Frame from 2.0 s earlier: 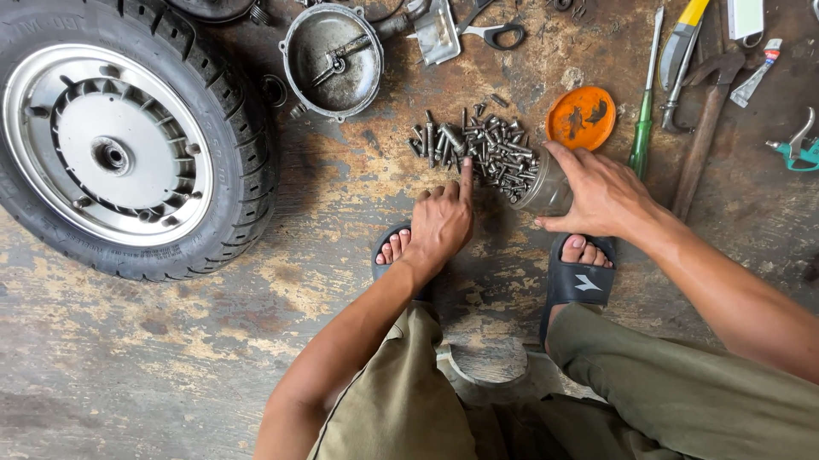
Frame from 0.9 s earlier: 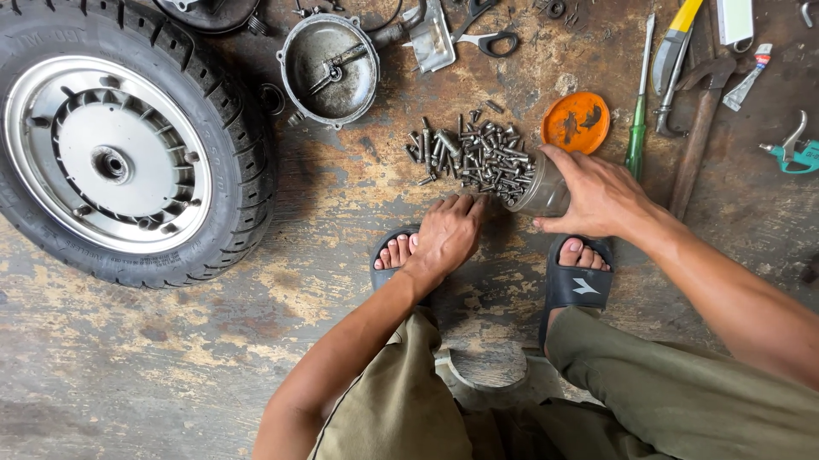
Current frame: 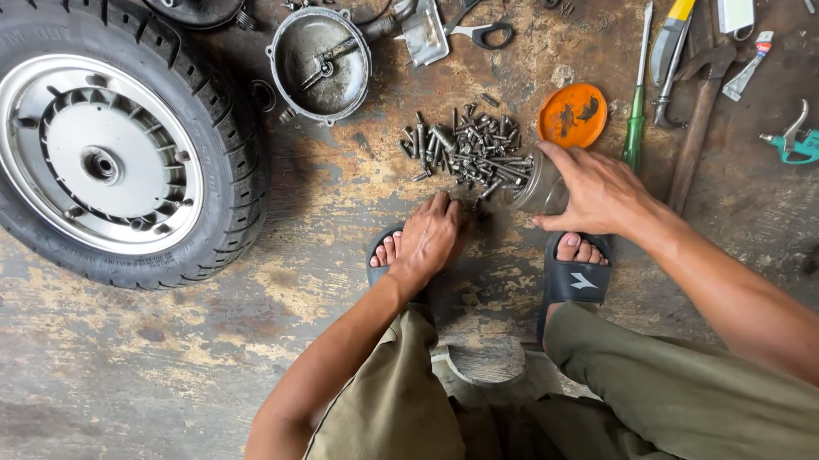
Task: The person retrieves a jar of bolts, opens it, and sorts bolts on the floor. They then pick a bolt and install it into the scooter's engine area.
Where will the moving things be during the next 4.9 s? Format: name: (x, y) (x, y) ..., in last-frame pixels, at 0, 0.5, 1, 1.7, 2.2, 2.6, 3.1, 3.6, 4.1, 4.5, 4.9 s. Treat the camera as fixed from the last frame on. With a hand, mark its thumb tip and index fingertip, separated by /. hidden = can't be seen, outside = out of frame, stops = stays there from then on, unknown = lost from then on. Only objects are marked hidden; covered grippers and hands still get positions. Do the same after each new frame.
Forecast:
clear plastic jar: (544, 184) (545, 183) (539, 187) (550, 194) (546, 200) (545, 197) (561, 200) (561, 200) (561, 200) (551, 195) (550, 193)
short steel bolt: hidden hidden hidden hidden hidden (503, 177) (521, 195) (539, 216) hidden hidden hidden
left hand: (451, 213)/(453, 216) (452, 214)/(451, 215) (475, 210)/(472, 212) (463, 199)/(459, 203) (505, 184)/(497, 176) (491, 180)/(491, 176) (500, 200)/(498, 190) (524, 220)/(522, 205) (438, 161)/(432, 158) (445, 178)/(443, 172) (457, 203)/(477, 171)
right hand: (543, 221)/(543, 143) (542, 221)/(544, 143) (542, 225)/(542, 146) (557, 236)/(543, 154) (558, 238)/(539, 162) (548, 232)/(538, 157) (540, 238)/(546, 164) (551, 223)/(556, 207) (556, 197)/(563, 132) (544, 228)/(536, 154) (544, 227)/(545, 147)

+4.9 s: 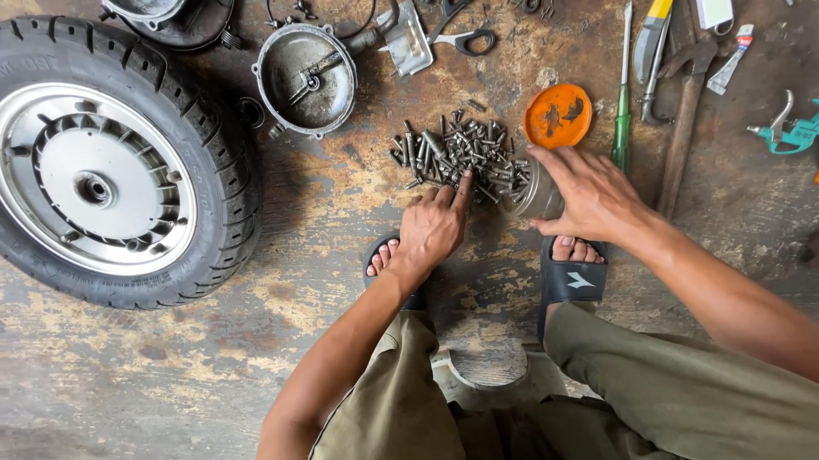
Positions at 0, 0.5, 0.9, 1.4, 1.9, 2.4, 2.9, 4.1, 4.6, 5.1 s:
left hand: (449, 204)/(468, 172) (451, 213)/(467, 178) (459, 210)/(474, 172) (458, 196)/(468, 158) (451, 200)/(458, 167) (486, 191)/(496, 151) (458, 193)/(457, 155) (465, 199)/(477, 176) (461, 155)/(468, 149) (468, 163)/(468, 151)

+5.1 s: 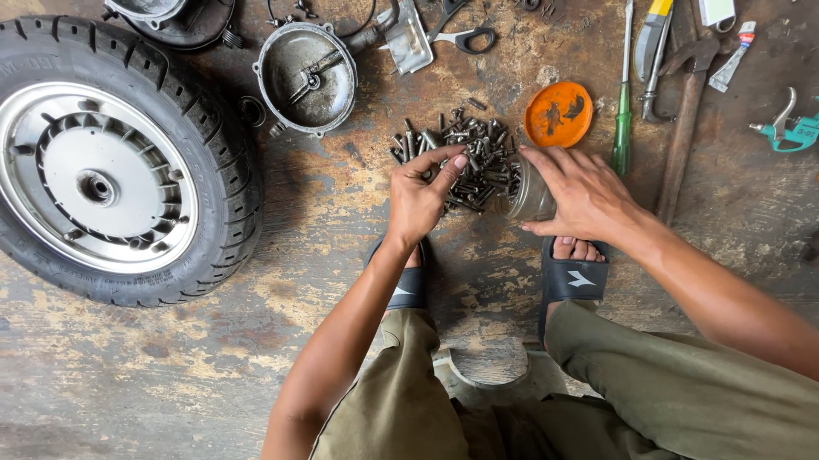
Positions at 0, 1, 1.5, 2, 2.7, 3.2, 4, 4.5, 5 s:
left hand: (465, 162)/(465, 150) (432, 169)/(431, 166) (435, 169)/(432, 167) (433, 172)/(428, 172) (478, 212)/(468, 180) (454, 184)/(448, 177) (460, 184)/(459, 176) (455, 179)/(454, 164) (483, 198)/(483, 191)
right hand: (531, 226)/(528, 149) (536, 222)/(530, 145) (535, 225)/(530, 149) (545, 223)/(530, 155) (549, 222)/(538, 149) (547, 222)/(527, 150) (552, 226)/(530, 154) (557, 224)/(539, 152) (561, 223)/(541, 152)

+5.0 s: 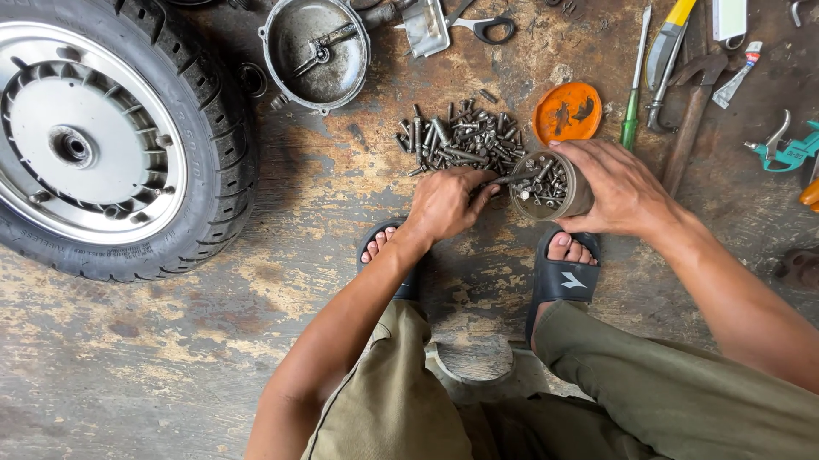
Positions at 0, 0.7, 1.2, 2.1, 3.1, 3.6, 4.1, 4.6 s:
long dark bolt: (512, 179) (489, 174) (464, 144) (466, 141) (468, 140) (457, 141) stops
left hand: (492, 186)/(492, 180) (468, 182)/(472, 169) (441, 159)/(441, 150) (446, 164)/(447, 144) (449, 165)/(454, 152) (497, 189)/(495, 182) (489, 178)/(499, 169) (458, 161)/(463, 152)
right hand: (566, 218)/(555, 144) (565, 216)/(559, 140) (567, 214)/(559, 138) (571, 218)/(570, 138) (569, 221)/(565, 142) (565, 221)/(562, 139) (568, 221)/(563, 141) (553, 211)/(542, 132)

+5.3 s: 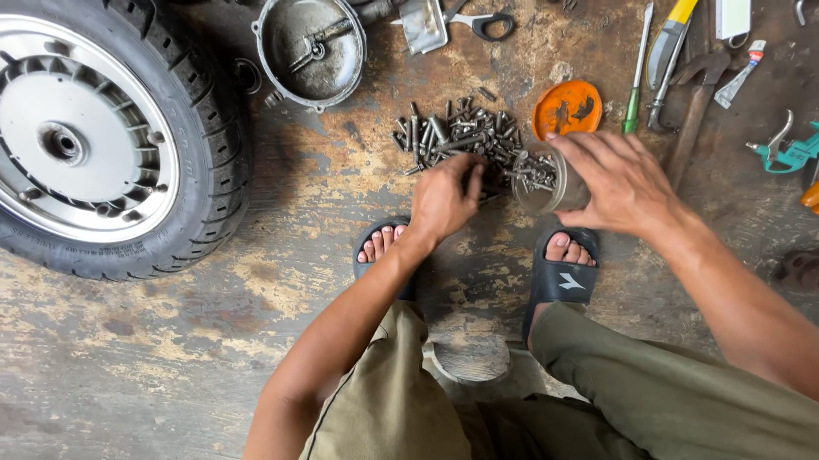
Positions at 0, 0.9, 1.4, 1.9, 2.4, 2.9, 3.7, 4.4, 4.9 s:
clear plastic jar: (549, 178) (549, 184) (552, 178) (554, 177) (559, 185) (558, 190) (568, 193) (719, 314) (719, 314)
small steel bolt: hidden hidden hidden hidden hidden hidden hidden (518, 176) (543, 189)
left hand: (479, 173)/(483, 163) (460, 172)/(465, 161) (464, 180)/(468, 166) (481, 184)/(480, 165) (469, 175)/(484, 158) (479, 166)/(475, 165) (494, 189)/(490, 189) (532, 183)/(527, 170) (562, 199)/(554, 181)
right hand: (561, 209)/(548, 131) (557, 211)/(537, 137) (558, 211)/(544, 132) (561, 210)/(549, 136) (553, 214)/(538, 138) (548, 221)/(536, 143) (545, 221)/(536, 144) (550, 218)/(571, 141) (567, 223)/(567, 198)

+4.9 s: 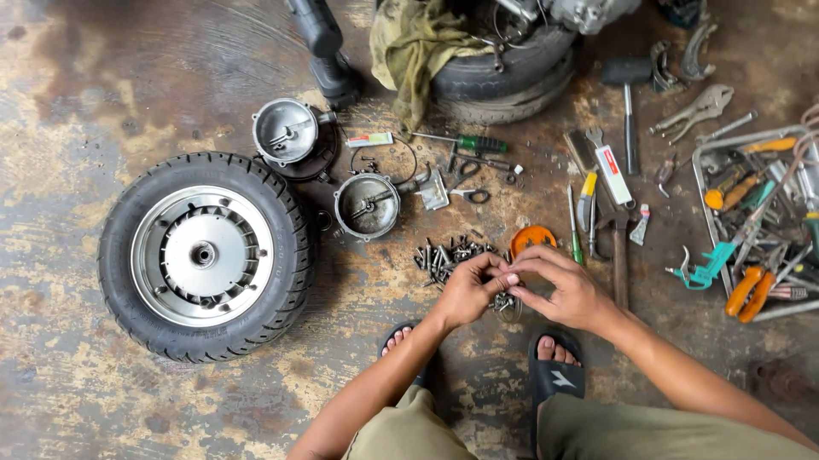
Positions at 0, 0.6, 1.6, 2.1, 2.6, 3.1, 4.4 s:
clear plastic jar: (540, 284) (540, 284) (540, 275) (537, 278) (534, 282) (539, 278) (569, 204)
pile of loose bolts: (454, 262) (454, 262) (454, 262) (472, 252) (472, 256) (471, 249) (504, 187)
small steel bolt: (500, 272) (508, 290) hidden hidden hidden hidden (532, 17)
left hand: (514, 280)/(509, 272) (509, 300)/(503, 283) (478, 313)/(480, 305) (487, 292)/(490, 293) (489, 306)/(487, 304) (502, 290)/(507, 278) (485, 55)/(480, 37)
right hand: (516, 288)/(511, 272) (512, 301)/(509, 287) (531, 287)/(532, 264) (525, 302)/(524, 267) (530, 310)/(517, 256) (518, 303)/(512, 255) (542, 24)/(543, 21)

